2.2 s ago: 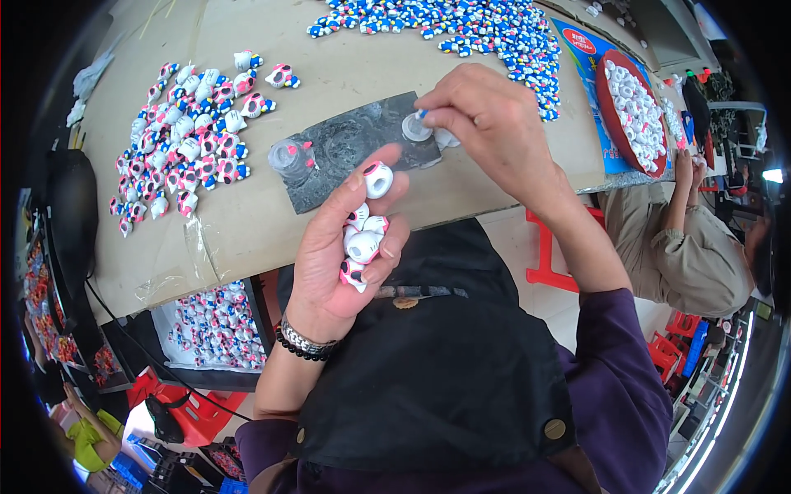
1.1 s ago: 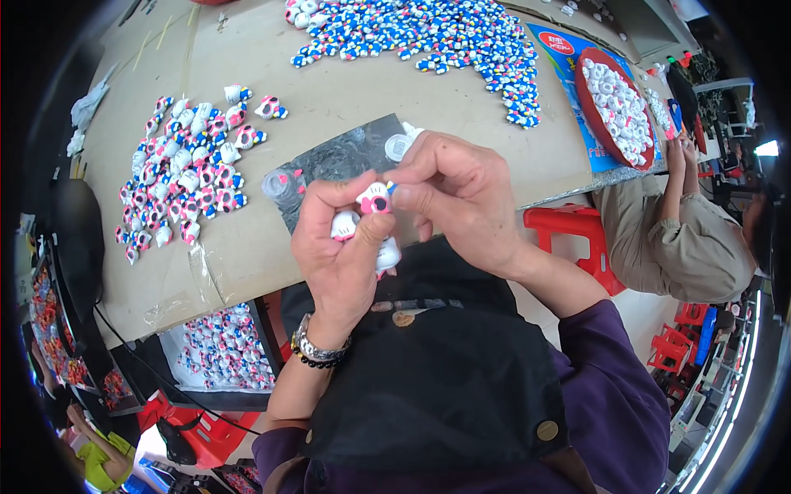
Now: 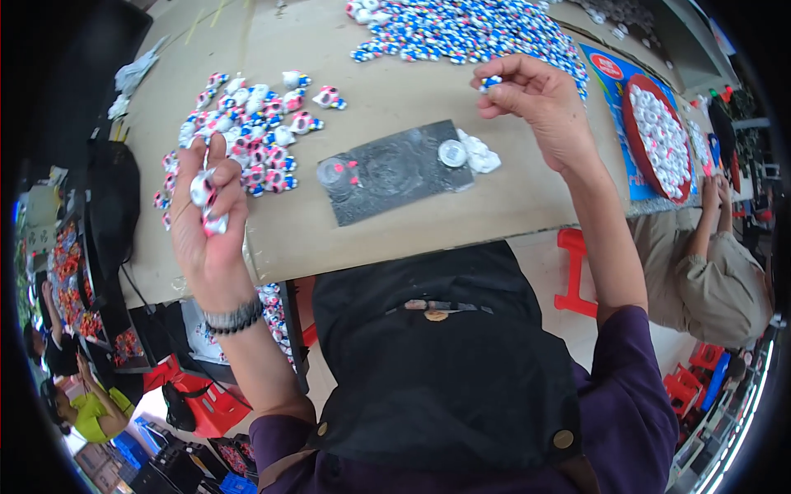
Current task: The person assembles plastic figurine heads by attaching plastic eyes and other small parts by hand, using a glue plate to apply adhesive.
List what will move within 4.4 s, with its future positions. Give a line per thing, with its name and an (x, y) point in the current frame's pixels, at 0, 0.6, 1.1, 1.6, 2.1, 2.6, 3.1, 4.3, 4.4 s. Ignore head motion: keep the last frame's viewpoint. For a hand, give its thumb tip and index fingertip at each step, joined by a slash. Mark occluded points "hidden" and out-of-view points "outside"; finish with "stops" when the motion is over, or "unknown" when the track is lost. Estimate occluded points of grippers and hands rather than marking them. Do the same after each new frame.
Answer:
white and pink figurine head: hidden (399, 220) (421, 227) (404, 212) (417, 182) (430, 189) (391, 184) hidden hidden
white and pink figurine head: (215, 224) (374, 284) (383, 295) (388, 284) (404, 259) (421, 255) hidden (363, 281) (376, 286)
small blue figurine body: (489, 84) (468, 142) (459, 147) (461, 143) (463, 140) (449, 180) (411, 182) hidden hidden
left hand: (182, 154)/(203, 138) (372, 201)/(406, 193) (392, 208)/(419, 208) (388, 210)/(404, 194) (405, 178)/(418, 169) (427, 189)/(430, 174) (391, 182)/(384, 167) (352, 179)/(409, 159) (370, 188)/(411, 177)
right hand: (493, 88)/(480, 74) (474, 144)/(467, 133) (471, 146)/(463, 138) (463, 150)/(459, 141) (470, 145)/(462, 130) (454, 184)/(451, 174) (428, 183)/(418, 166) (479, 142)/(475, 136) (476, 143)/(472, 140)

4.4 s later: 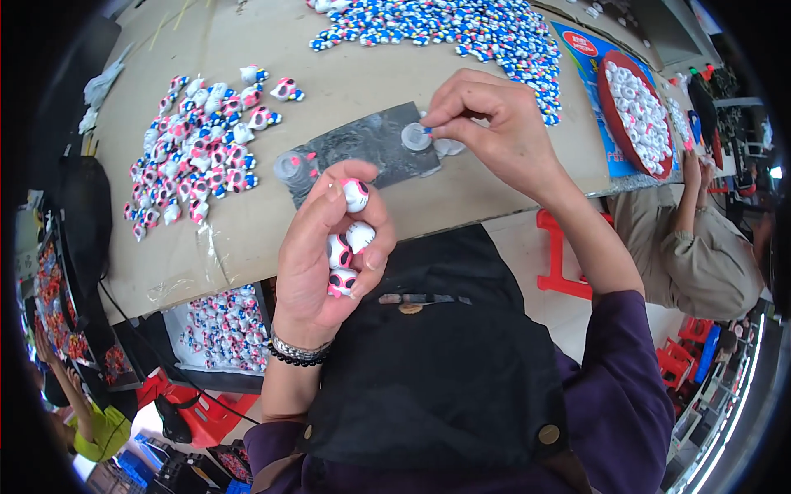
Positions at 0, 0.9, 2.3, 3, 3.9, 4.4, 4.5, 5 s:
white and pink figurine head: (353, 195) (357, 196) (389, 179) (340, 169) hidden hidden hidden hidden
white and pink figurine head: (360, 236) (361, 230) hidden hidden (229, 186) (368, 196) (367, 195) (374, 197)
white and pink figurine head: (342, 283) (351, 276) (384, 252) hidden (220, 269) (354, 282) stops
small blue figurine body: (426, 130) hidden (412, 171) (361, 159) hidden hidden hidden hidden
small blue figurine body: hidden hidden hidden hidden (443, 91) (433, 110) (431, 114) (421, 135)
left hand: (328, 180)/(373, 164) (320, 187)/(366, 181) (395, 186)/(384, 157) (349, 176)/(326, 152) (213, 193)/(227, 146) (337, 189)/(384, 175) (336, 189)/(379, 170) (357, 189)/(383, 180)
right hand: (443, 125)/(438, 122) (432, 133)/(426, 129) (426, 171)/(425, 157) (402, 153)/(389, 131) (457, 89)/(448, 84) (441, 134)/(428, 126) (443, 137)/(428, 133) (436, 127)/(428, 122)

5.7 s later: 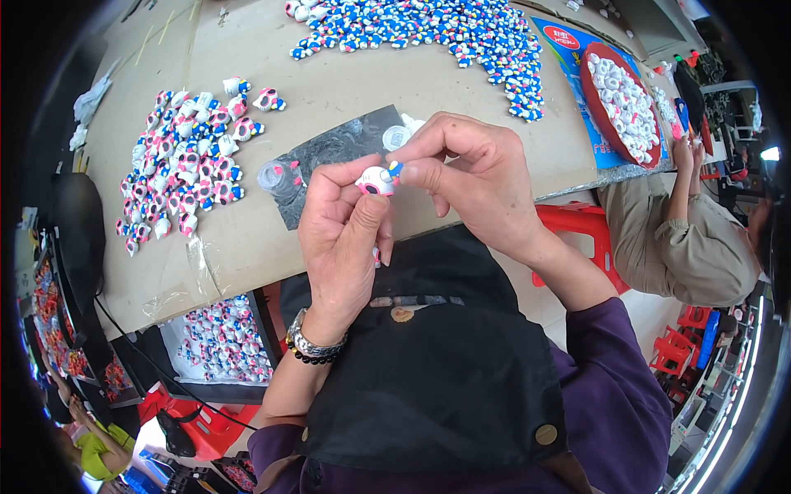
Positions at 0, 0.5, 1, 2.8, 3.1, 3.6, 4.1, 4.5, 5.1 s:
white and pink figurine head: (374, 183) (376, 187) (285, 92) stops
white and pink figurine head: hidden hidden hidden (366, 201) (367, 200) (368, 179) (379, 174) (376, 187) (216, 208)
white and pink figurine head: (376, 257) hidden hidden (354, 279) (350, 280) (361, 264) (377, 253) hidden hidden
small blue figurine body: (394, 169) (390, 178) (299, 94) stops
small blue figurine body: hidden hidden hidden (399, 133) (399, 133) (400, 132) (396, 161) (391, 178) (231, 195)
left hand: (378, 185)/(373, 161) (391, 194)/(370, 173) (288, 95)/(282, 80) (351, 198)/(381, 181) (353, 197)/(379, 177) (350, 176)/(376, 165) (370, 175)/(382, 158) (384, 190)/(374, 181) (218, 208)/(215, 202)
right hand: (402, 164)/(399, 160) (401, 175)/(394, 164) (474, 68)/(465, 63) (424, 127)/(411, 124) (427, 136)/(424, 134) (420, 128)/(410, 127) (404, 155)/(400, 154) (397, 176)/(391, 165) (473, 48)/(454, 38)

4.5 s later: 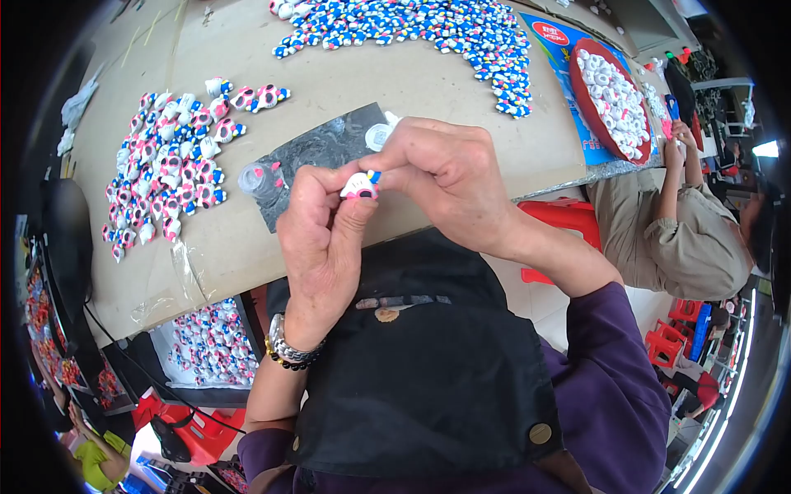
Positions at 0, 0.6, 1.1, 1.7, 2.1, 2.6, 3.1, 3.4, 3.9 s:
white and pink figurine head: (358, 188) (200, 212) (201, 202) hidden hidden hidden hidden hidden hidden
white and pink figurine head: hidden hidden hidden (317, 272) (327, 240) (325, 219) (345, 191) (348, 189) (355, 197)
small blue figurine body: (373, 178) (214, 199) (217, 198) hidden hidden hidden hidden hidden hidden
small blue figurine body: hidden hidden hidden (396, 120) (381, 137) (386, 141) (385, 137) (371, 170) (367, 196)
left hand: (366, 191)/(356, 181) (201, 212)/(198, 206) (202, 205)/(192, 203) (279, 267)/(302, 241) (316, 247)/(326, 213) (318, 234)/(324, 184) (328, 195)/(342, 164) (309, 175)/(358, 171) (328, 180)/(353, 197)
right hand: (379, 176)/(372, 165) (458, 45)/(440, 35) (444, 59)/(439, 55) (402, 119)/(397, 111) (391, 135)/(390, 124) (394, 140)/(392, 128) (391, 136)/(385, 126) (379, 165)/(375, 156) (373, 202)/(371, 186)

